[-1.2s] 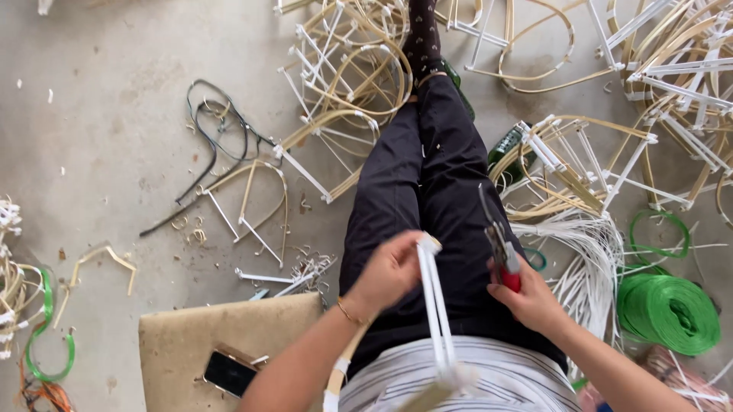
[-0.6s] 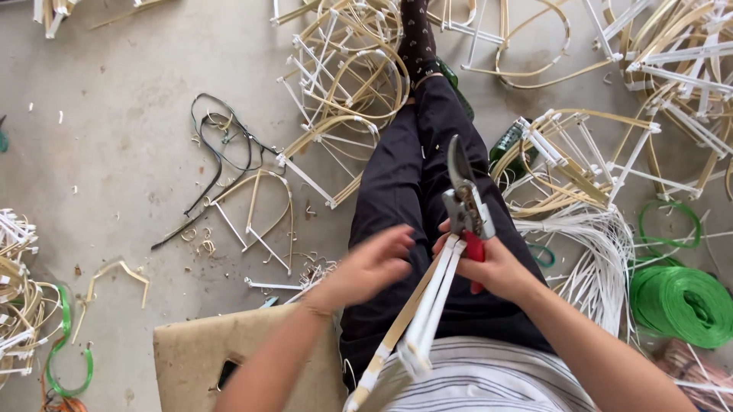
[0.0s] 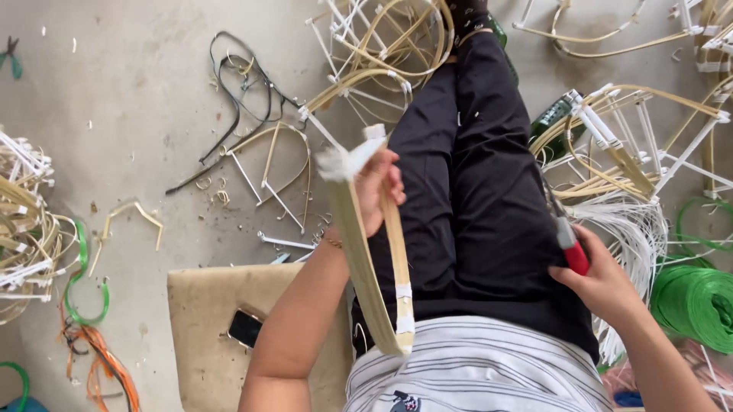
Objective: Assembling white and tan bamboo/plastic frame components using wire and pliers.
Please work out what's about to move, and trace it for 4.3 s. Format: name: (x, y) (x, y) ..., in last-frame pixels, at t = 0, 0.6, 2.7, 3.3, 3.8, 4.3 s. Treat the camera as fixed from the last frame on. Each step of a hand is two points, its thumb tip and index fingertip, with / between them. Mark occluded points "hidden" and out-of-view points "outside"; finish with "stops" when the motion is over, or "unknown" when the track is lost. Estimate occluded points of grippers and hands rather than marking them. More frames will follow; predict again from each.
red-handled pruning shears: (565, 232) (609, 280) (606, 310) (606, 310) (606, 310) hidden
bundle of tan and white bamboo frames: (607, 147) (607, 147) (607, 147) (607, 147) (641, 146) outside
left hand: (380, 157)/(386, 160) (437, 156)/(419, 125) unknown
right hand: (554, 273)/(570, 231) (592, 305)/(621, 293) outside (633, 209)/(645, 192) outside outside

